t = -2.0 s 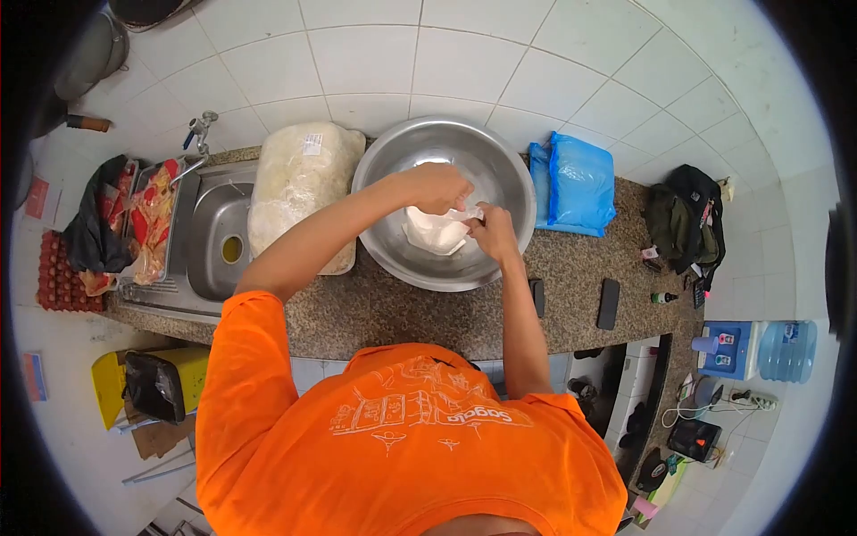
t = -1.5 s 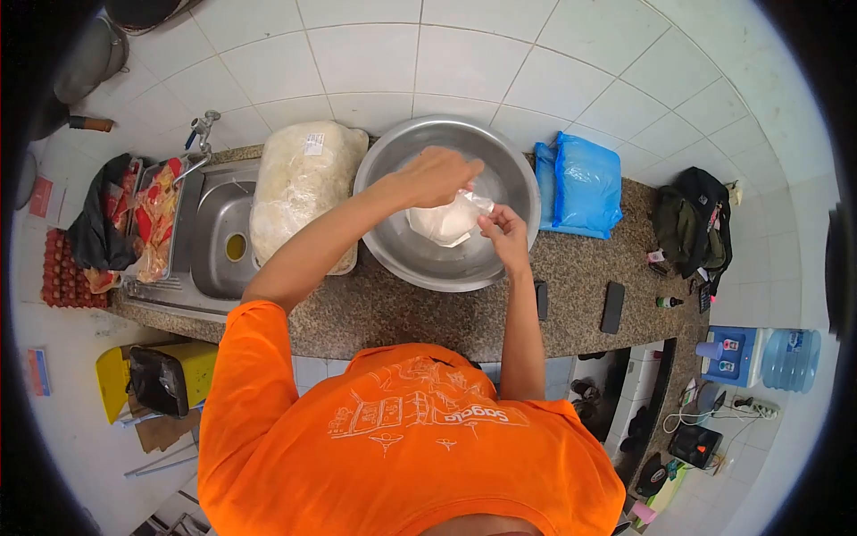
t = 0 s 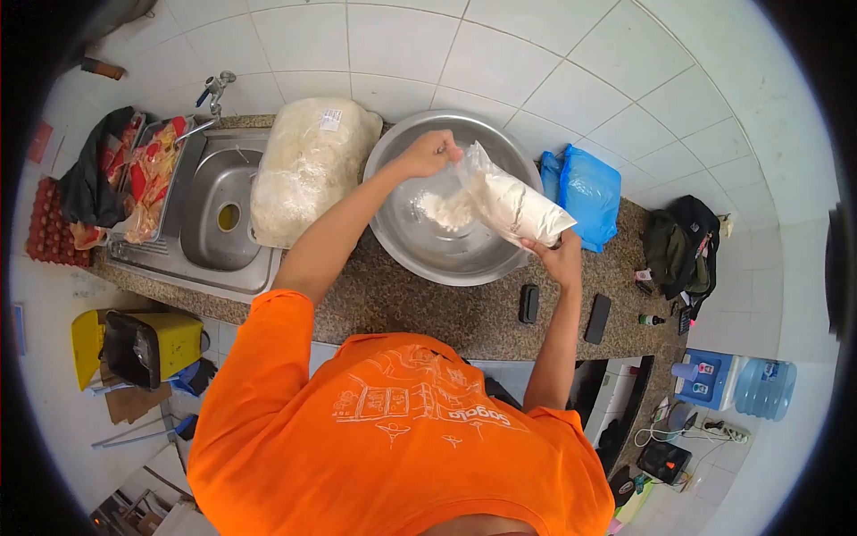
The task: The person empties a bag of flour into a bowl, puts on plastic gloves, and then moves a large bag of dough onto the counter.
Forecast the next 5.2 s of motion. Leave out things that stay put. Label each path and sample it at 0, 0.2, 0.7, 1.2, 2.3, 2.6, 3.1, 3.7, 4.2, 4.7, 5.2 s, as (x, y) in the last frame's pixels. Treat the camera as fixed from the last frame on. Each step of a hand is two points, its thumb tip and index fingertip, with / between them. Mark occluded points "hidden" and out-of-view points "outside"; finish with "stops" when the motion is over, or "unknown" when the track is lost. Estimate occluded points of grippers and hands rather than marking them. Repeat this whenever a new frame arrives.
clear plastic flour bag: (516, 204) (518, 202) (503, 192) (498, 198) (491, 203) (497, 200) (520, 203) (508, 192) (501, 190) (514, 182) (507, 175)
left hand: (460, 149)/(450, 153) (459, 155)/(450, 162) (435, 154)/(431, 164) (451, 147)/(444, 157) (451, 143)/(444, 155) (436, 151)/(430, 161) (442, 161)/(433, 173) (437, 160)/(433, 170) (434, 158)/(431, 168) (441, 163)/(439, 173) (442, 164)/(443, 175)
right hand: (524, 236)/(542, 216) (531, 232)/(550, 210) (528, 210)/(546, 195) (522, 214)/(534, 200) (535, 219)/(532, 224) (559, 206)/(558, 214) (591, 210)/(590, 213) (573, 186)/(573, 191) (566, 185)/(567, 189) (578, 172)/(579, 176) (567, 156)/(571, 159)

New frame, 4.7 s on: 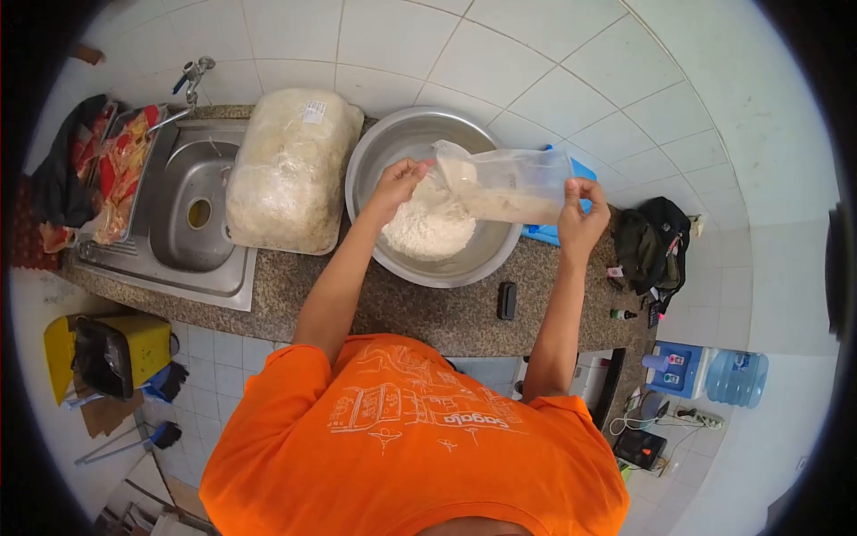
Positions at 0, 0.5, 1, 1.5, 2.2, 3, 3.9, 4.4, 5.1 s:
clear plastic flour bag: (503, 184) (497, 177) (499, 177) (507, 179) (500, 186) (470, 179) (473, 207) (187, 286) (125, 349)
left hand: (428, 161)/(426, 172) (430, 162)/(429, 173) (427, 161)/(424, 172) (433, 157)/(433, 165) (451, 146)/(449, 147) (422, 179)/(415, 177) (489, 212)/(489, 207) (112, 387)/(108, 382) (104, 421)/(104, 428)
right hand: (568, 177)/(569, 181) (560, 162)/(563, 165) (563, 170)/(567, 171) (566, 179)/(569, 177) (558, 228)/(558, 229) (542, 193)/(545, 194) (489, 279)/(482, 265) (207, 336)/(207, 330) (106, 351)/(107, 352)

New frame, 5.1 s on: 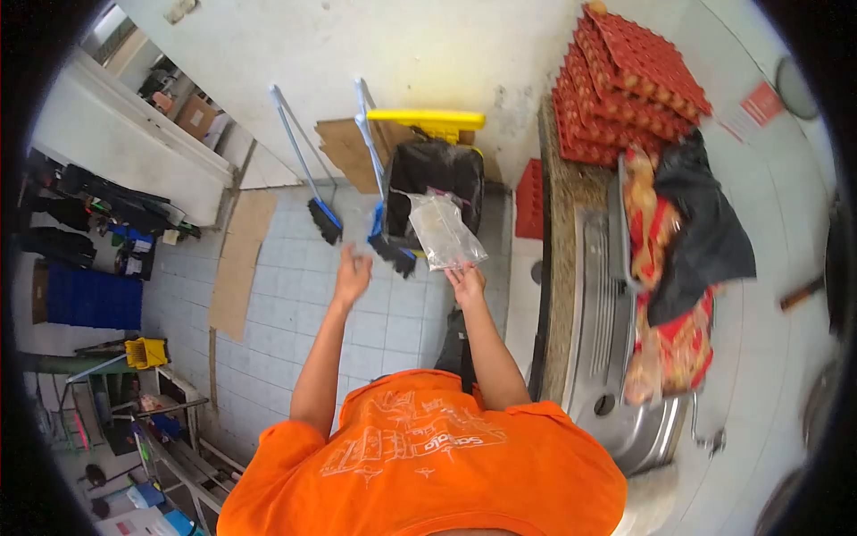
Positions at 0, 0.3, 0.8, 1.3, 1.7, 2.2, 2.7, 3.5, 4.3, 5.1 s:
clear plastic flour bag: (445, 232) (426, 205) (433, 205) (429, 194) stops
small clear bag of raw chicken: (644, 375) (644, 375) (644, 375) (644, 375) (644, 375) (644, 375) (656, 361) (669, 369) stops
left hand: (372, 256)/(355, 241) (406, 246)/(404, 243) (444, 178)/(449, 190) (459, 168)/(472, 160) (455, 168)/(473, 184) (540, 224)/(547, 247) (576, 260)/(576, 273) (564, 264)/(562, 276) (530, 381)/(522, 383) (534, 500)/(529, 498)
right hand: (465, 256)/(462, 253) (442, 209)/(442, 214) (466, 208)/(469, 207) (458, 177)/(441, 180) (453, 165)/(458, 179) (589, 293)/(594, 296) (663, 363)/(668, 374) (646, 354)/(656, 361) (335, 367)/(331, 361) (421, 506)/(421, 501)

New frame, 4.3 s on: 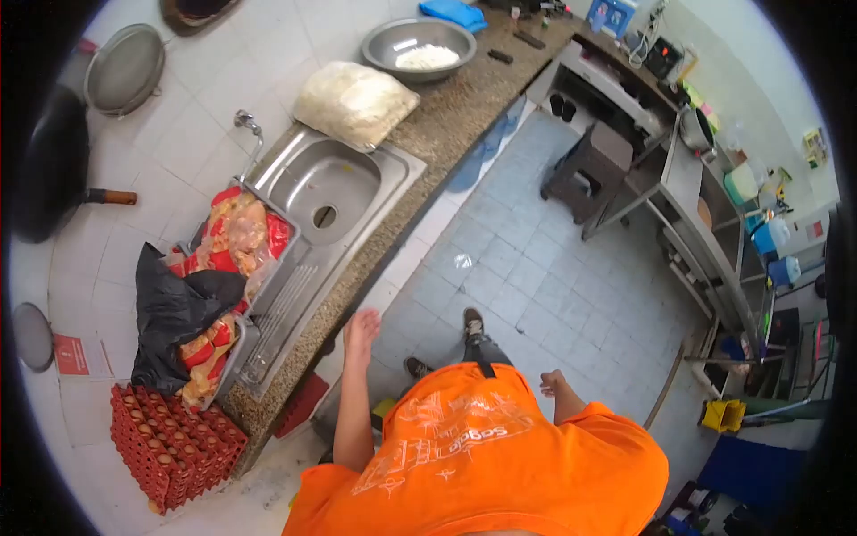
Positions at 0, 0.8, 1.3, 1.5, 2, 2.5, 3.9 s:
large plastic-wrapped dough on a tray: (355, 105) (355, 105) (358, 116) (359, 118) (362, 121) (409, 143) (425, 143)
left hand: (362, 308)/(371, 306) (414, 184)/(419, 186) (330, 66)/(311, 72) (328, 59)/(315, 75) (333, 59)/(319, 80) (369, 74)/(357, 99) (379, 93)/(380, 106)
right hand: (537, 376)/(538, 383) (528, 210)/(527, 214) (424, 124)/(422, 132) (408, 92)/(404, 114) (404, 87)/(402, 120) (457, 98)/(459, 119) (384, 88)/(383, 92)

